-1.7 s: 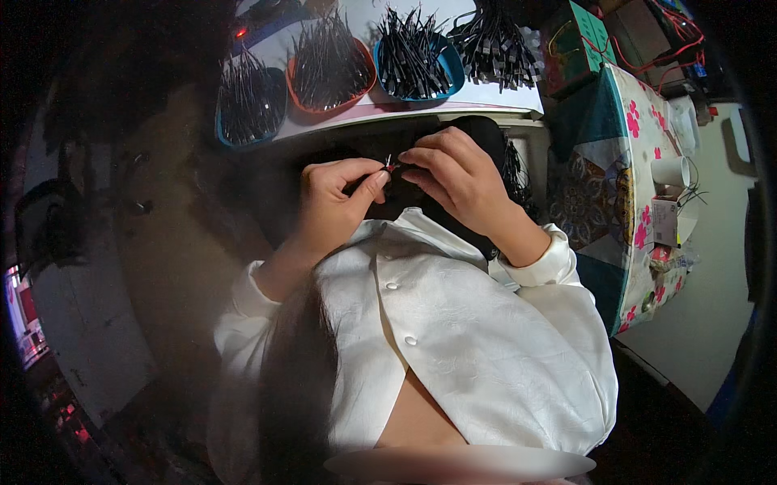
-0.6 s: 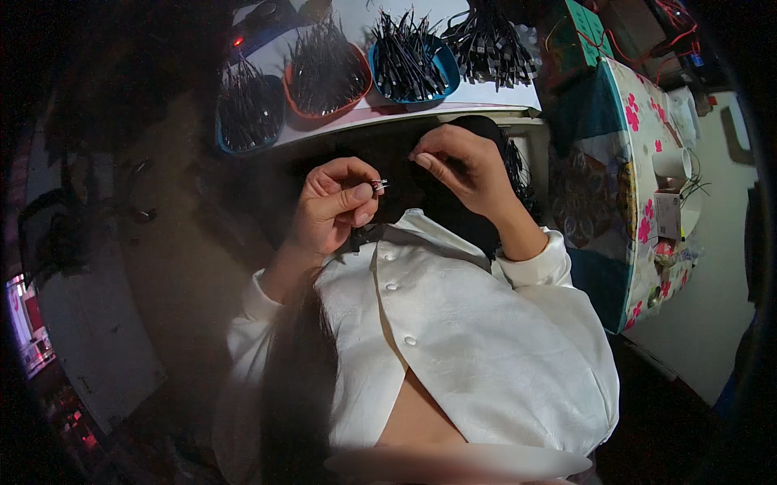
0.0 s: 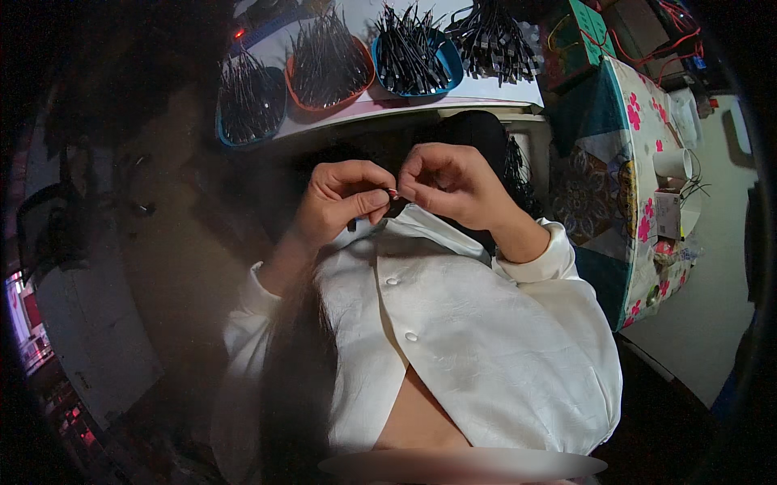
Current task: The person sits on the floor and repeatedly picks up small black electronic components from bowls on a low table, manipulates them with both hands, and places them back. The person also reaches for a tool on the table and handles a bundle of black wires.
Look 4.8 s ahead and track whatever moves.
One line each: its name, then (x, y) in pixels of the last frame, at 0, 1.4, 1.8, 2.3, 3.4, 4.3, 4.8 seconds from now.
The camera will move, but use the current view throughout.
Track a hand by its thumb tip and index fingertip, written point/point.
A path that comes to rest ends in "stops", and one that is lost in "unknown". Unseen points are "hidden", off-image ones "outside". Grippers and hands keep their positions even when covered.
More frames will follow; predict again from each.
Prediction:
black multi-connector cable bundle: (391, 198) (390, 206) (397, 208) (396, 200) hidden outside hidden
left hand: (386, 196)/(394, 191) (381, 195)/(397, 189) (393, 207)/(401, 206) (391, 199)/(399, 191) (296, 6)/(298, 7) outside (236, 16)/(234, 12)
right hand: (406, 198)/(407, 192) (409, 211)/(406, 194) (413, 214)/(414, 200) (403, 204)/(408, 189) (430, 148)/(429, 138) stops

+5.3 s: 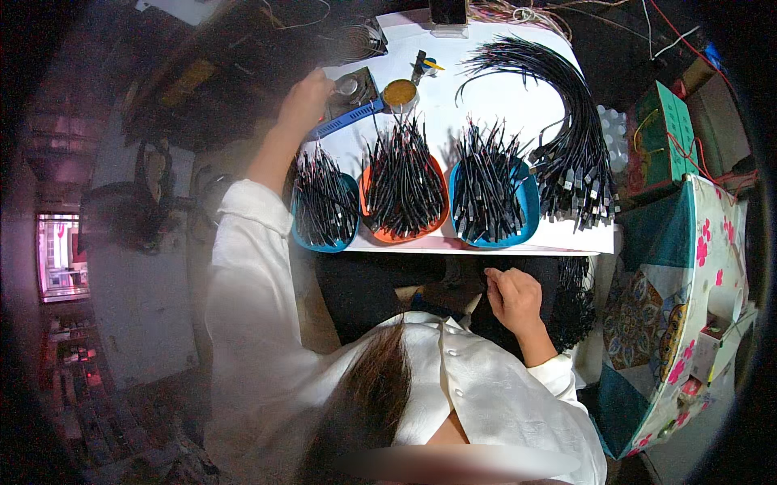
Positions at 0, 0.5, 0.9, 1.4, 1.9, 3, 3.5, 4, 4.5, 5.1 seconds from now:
black multi-connector cable bundle: hidden hidden hidden (219, 76) hidden (551, 329) (550, 330) (556, 286) hidden hidden
left hand: (331, 91)/(330, 92) (328, 92)/(333, 89) (330, 91)/(332, 86) (207, 105)/(209, 83) unknown
right hand: (494, 280)/(492, 273) (495, 282)/(492, 273) (492, 282)/(493, 273) (487, 286)/(488, 276) (534, 369)/(533, 360) (540, 340)/(548, 334) (551, 338)/(546, 332) (561, 281)/(558, 283) (559, 290)/(553, 290) (430, 182)/(438, 180)

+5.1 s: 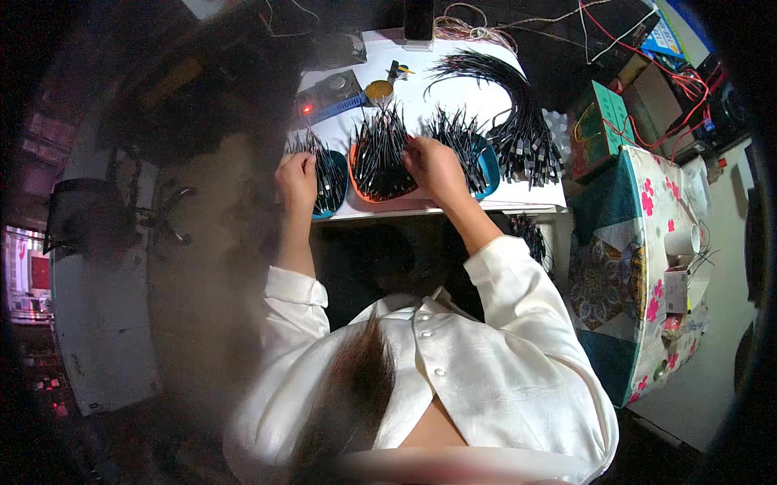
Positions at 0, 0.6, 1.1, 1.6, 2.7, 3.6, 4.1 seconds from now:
short black connector cable: hidden (303, 148) (336, 173) (395, 218) (422, 229) (426, 231) (426, 234)
short black connector cable: hidden (397, 129) (414, 149) (403, 214) (426, 226) stops
left hand: (312, 156)/(308, 158) (301, 143)/(301, 141) (316, 144)/(319, 140) (392, 204)/(400, 201) (415, 223)/(428, 222) (423, 233)/(432, 225) (424, 235)/(433, 232)
right hand: (408, 154)/(414, 154) (394, 131)/(401, 129) (415, 164)/(416, 159) (410, 232)/(410, 226) (442, 220)/(439, 216) (446, 221)/(437, 220) (439, 227)/(436, 223)

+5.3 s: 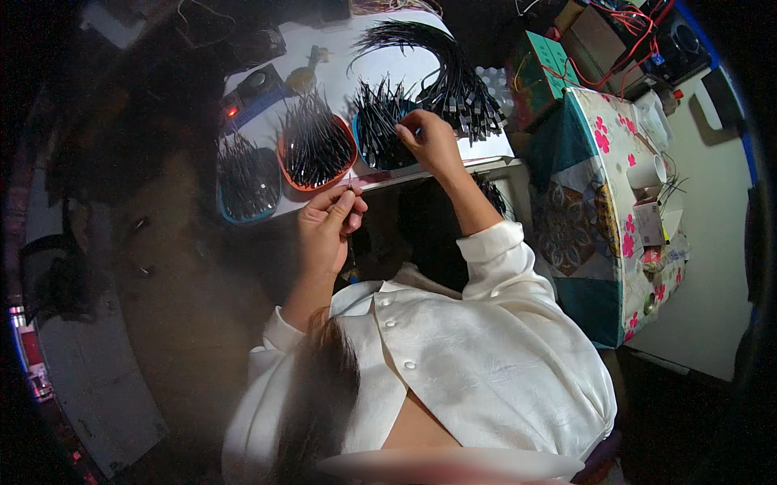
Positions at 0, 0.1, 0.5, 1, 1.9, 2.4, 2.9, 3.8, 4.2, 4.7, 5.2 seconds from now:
short black connector cable: (351, 218) (349, 217) (344, 216) (340, 217) (359, 193) (372, 195) (385, 198) (384, 202) (375, 196) (408, 153) (378, 240)
short black connector cable: hidden hidden (390, 134) (390, 133) (369, 194) (377, 187) (389, 187) hidden hidden hidden hidden
long black USB cable: hidden hidden hidden hidden hidden hidden hidden hidden (430, 91) (405, 229) (402, 204)
left hand: (347, 194)/(356, 189) (346, 192)/(355, 187) (341, 191)/(349, 185) (336, 191)/(343, 185) (358, 171)/(366, 163) (374, 186)/(381, 176) (379, 196)/(389, 189) (387, 200)/(396, 198) (375, 189)/(385, 191) (400, 129)/(413, 139) (378, 240)/(385, 240)
right hand: (393, 131)/(401, 127) (393, 133)/(402, 130) (388, 139)/(401, 136) (390, 136)/(402, 134) (378, 212)/(378, 207) (386, 183)/(386, 176) (407, 179)/(399, 173) (423, 116)/(423, 104) (430, 102)/(432, 91) (415, 299)/(402, 289) (423, 189)/(409, 194)

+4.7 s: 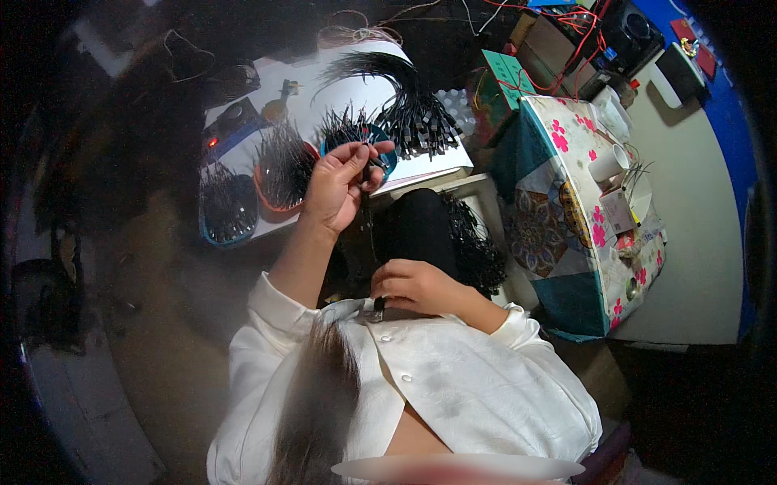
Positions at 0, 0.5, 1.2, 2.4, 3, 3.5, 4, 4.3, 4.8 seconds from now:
short black connector cable: (368, 167) (347, 249) (323, 230) (362, 235) (364, 236) (364, 242) (371, 248) stops
long black USB cable: (370, 236) (366, 213) (344, 240) (366, 235) (367, 236) (367, 241) hidden hidden hidden
left hand: (360, 147)/(371, 154) (346, 248)/(353, 249) (318, 225)/(329, 219) (360, 238)/(366, 236) (360, 239)/(368, 239) (359, 244)/(369, 246) (367, 252)/(377, 250) (370, 257)/(379, 257) (370, 251)/(379, 249)
right hand: (387, 304)/(374, 295) (383, 197)/(371, 204) (348, 263)/(354, 257) (373, 236)/(375, 231) (377, 231)/(373, 228) (377, 236)/(372, 238) stops

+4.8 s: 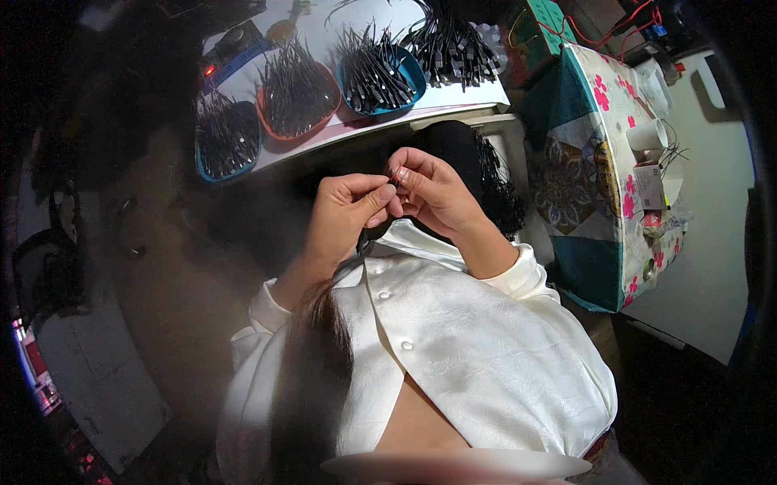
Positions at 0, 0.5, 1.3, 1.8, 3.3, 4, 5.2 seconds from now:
short black connector cable: (395, 187) (389, 183) (376, 206) (380, 213) (387, 215) (375, 221) (384, 226)
left hand: (391, 189)/(402, 187) (387, 184)/(398, 183) (374, 209)/(381, 215) (378, 214)/(383, 220) (382, 221)/(386, 221) (370, 220)/(378, 222) (377, 229)/(385, 224)
right hand: (401, 170)/(395, 174) (392, 168)/(388, 155) (417, 181)/(410, 156) (399, 209)/(397, 197) (405, 217)/(404, 203) (390, 220)/(392, 208) (399, 220)/(393, 222)

